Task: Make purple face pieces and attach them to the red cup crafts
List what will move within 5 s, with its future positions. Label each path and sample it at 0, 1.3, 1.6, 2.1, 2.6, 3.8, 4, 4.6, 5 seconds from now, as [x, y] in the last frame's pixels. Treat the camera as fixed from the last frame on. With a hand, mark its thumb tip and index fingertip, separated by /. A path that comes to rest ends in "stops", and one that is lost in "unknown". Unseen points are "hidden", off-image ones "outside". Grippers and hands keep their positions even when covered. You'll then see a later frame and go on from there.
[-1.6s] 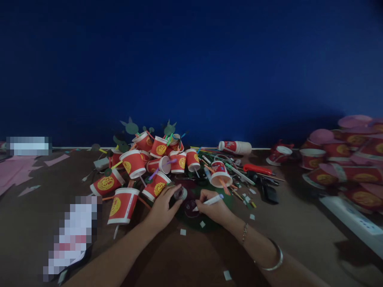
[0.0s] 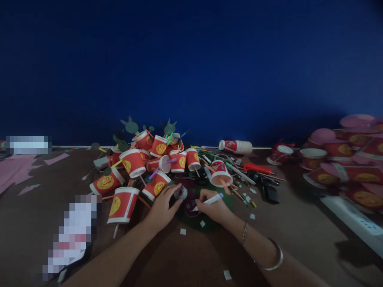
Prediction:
white marker pen: [208, 203] [209, 201] [208, 202] [208, 201] [210, 199] [208, 201] [209, 202] [212, 195] [213, 194]
right hand: [196, 201]/[202, 205] [198, 200]/[203, 205] [196, 200]/[202, 204] [197, 200]/[203, 205] [197, 199]/[203, 203] [197, 201]/[203, 204] [198, 201]/[203, 205] [200, 191]/[207, 198] [202, 190]/[208, 197]

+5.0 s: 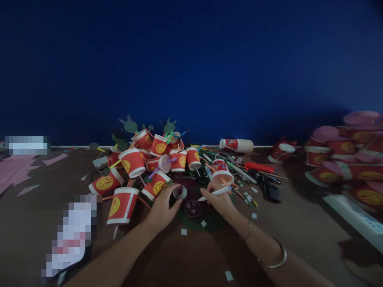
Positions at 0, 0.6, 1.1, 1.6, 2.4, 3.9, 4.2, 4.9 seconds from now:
white marker pen: [214, 194] [214, 196] [214, 196] [214, 194] [214, 194] [215, 191] [220, 190] [226, 191]
small purple thread spool with round white end: [180, 192] [180, 193] [180, 192] [180, 192] [180, 193] [180, 192] [179, 192] [208, 206]
left hand: [180, 198]/[181, 186] [179, 199]/[182, 187] [179, 199]/[182, 187] [179, 199]/[182, 187] [179, 198]/[182, 187] [178, 199]/[181, 187] [177, 199]/[182, 186] [203, 215]/[209, 192]
right hand: [202, 190]/[209, 197] [204, 198]/[210, 200] [204, 198]/[210, 200] [205, 196]/[210, 198] [205, 194]/[210, 198] [202, 191]/[207, 194] [206, 188]/[211, 193] [213, 185]/[217, 190]

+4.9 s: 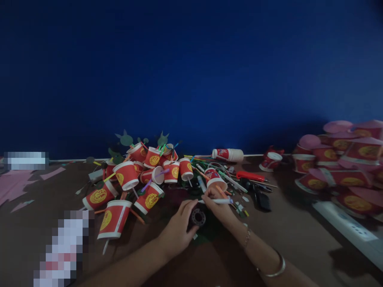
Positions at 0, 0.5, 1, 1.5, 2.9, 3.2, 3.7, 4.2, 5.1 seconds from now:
white marker pen: [215, 201] [218, 198] [213, 204] [213, 196] [201, 193] [196, 193] [193, 199] [203, 212] hidden
small purple thread spool with round white end: [198, 217] [198, 215] [196, 210] [196, 210] [196, 211] [195, 211] [193, 211] [192, 210] [195, 210]
left hand: [194, 227]/[199, 202] [195, 226]/[197, 201] [193, 220]/[195, 200] [193, 219]/[195, 198] [194, 218]/[188, 189] stops
right hand: [203, 195]/[207, 201] [207, 188]/[211, 200] [201, 201]/[203, 202] [205, 192]/[206, 197] [196, 199]/[198, 205] [195, 200]/[200, 203] [193, 202]/[196, 202] [197, 209]/[195, 213] unknown

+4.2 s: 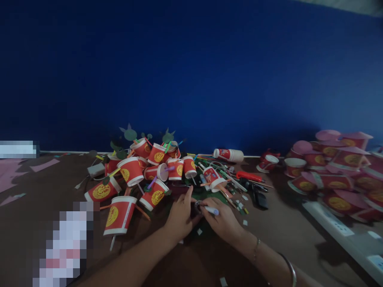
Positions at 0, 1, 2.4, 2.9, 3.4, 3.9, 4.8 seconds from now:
white marker pen: [209, 210] hidden [228, 207] [227, 210] [228, 210] [229, 210] [230, 214]
small purple thread spool with round white end: [197, 207] [201, 207] [203, 216] [205, 216] [205, 217] stops
left hand: [201, 214]/[194, 187] [200, 215]/[194, 187] [201, 225]/[199, 193] [203, 226]/[202, 197] [204, 228]/[204, 208] [202, 227]/[205, 212] [199, 228]/[205, 212]

